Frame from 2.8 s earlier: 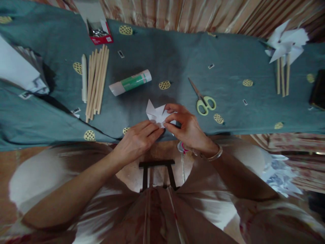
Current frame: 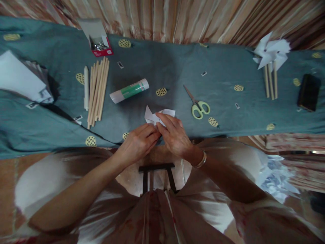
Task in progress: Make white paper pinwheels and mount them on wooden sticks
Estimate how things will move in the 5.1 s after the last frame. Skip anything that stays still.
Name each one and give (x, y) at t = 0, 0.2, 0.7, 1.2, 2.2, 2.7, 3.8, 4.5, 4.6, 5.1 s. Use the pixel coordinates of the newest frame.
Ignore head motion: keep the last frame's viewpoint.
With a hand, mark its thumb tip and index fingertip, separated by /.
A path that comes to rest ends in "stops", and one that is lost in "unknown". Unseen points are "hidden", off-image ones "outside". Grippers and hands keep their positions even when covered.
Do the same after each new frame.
white paper pinwheel: (157, 119) (157, 119) (160, 120) (159, 122) (163, 124) stops
left hand: (159, 137)/(160, 137) (158, 137)/(160, 136) (149, 128)/(151, 128) (161, 140)/(160, 135) (158, 140)/(160, 139) (160, 143)/(167, 139) (160, 141)/(167, 137) stops
right hand: (162, 131)/(151, 125) (168, 131)/(156, 123) (173, 118)/(171, 104) (174, 121)/(173, 113) (170, 134)/(169, 135) (169, 129)/(167, 133) (169, 134)/(167, 134) stops

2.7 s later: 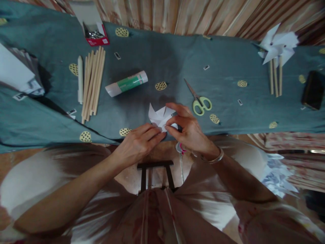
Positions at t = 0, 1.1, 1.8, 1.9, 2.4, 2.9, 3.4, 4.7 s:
right hand: (168, 126)/(166, 129) (168, 130)/(166, 130) (168, 130)/(165, 130) (168, 130)/(166, 130) (168, 131)/(165, 131) (168, 131)/(159, 127) (168, 131)/(158, 124) (165, 129)/(152, 124)

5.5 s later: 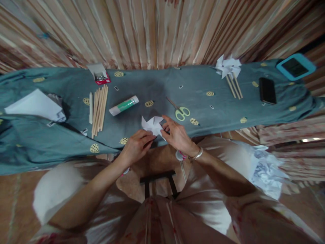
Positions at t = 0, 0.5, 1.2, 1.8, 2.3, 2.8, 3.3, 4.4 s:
white paper pinwheel: (153, 125) (151, 112) (141, 109) (135, 106) (137, 105) (137, 105) (137, 105) (139, 106)
left hand: (152, 141)/(157, 138) (147, 119)/(137, 105) (143, 110)/(140, 109) (140, 107)/(137, 105) (141, 108)/(138, 105) (140, 106)/(139, 104) (141, 107)/(139, 106) (143, 110)/(141, 109)
right hand: (162, 130)/(160, 116) (163, 114)/(164, 99) (153, 113)/(153, 94) (151, 110)/(153, 106) (148, 116)/(146, 116) (146, 118)/(144, 115) (147, 115)/(144, 117) (148, 111)/(148, 113)

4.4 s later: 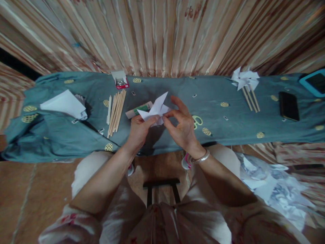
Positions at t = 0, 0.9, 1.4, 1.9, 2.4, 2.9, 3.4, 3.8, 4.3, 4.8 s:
white paper pinwheel: (156, 112) (155, 111) (155, 111) (153, 110) (146, 106) (143, 106) (125, 98) (122, 96) (123, 96) (125, 97)
left hand: (160, 116)/(157, 114) (161, 115)/(156, 114) (161, 115)/(157, 114) (159, 114)/(155, 113) (151, 109)/(148, 107) (142, 107)/(141, 107) (129, 100)/(128, 100) (124, 97)/(125, 96) (125, 96)/(126, 96) (127, 97)/(128, 98)
right hand: (164, 117)/(163, 119) (162, 116)/(162, 118) (163, 116)/(162, 118) (162, 117)/(161, 117) (167, 115)/(164, 110) (162, 107)/(160, 106) (122, 89)/(123, 82) (119, 84)/(119, 82) (122, 82)/(122, 85) unknown

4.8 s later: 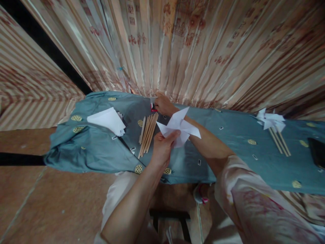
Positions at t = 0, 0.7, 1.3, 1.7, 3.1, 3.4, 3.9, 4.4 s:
white paper pinwheel: (179, 128) (178, 127) (178, 127) (177, 127) (177, 126) (174, 125) (184, 131) (187, 133)
left hand: (185, 131)/(179, 129) (184, 130)/(178, 127) (185, 130)/(179, 128) (184, 130)/(178, 128) (183, 130)/(177, 127) (179, 129)/(173, 125) (189, 135)/(182, 131) (192, 137)/(185, 134)

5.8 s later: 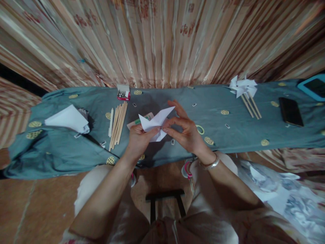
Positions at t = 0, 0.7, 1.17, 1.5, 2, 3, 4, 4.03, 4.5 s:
right hand: (163, 129)/(164, 130) (163, 130)/(164, 132) (161, 130)/(164, 131) (161, 130)/(164, 132) (162, 132)/(160, 122) (160, 129)/(162, 127) stops

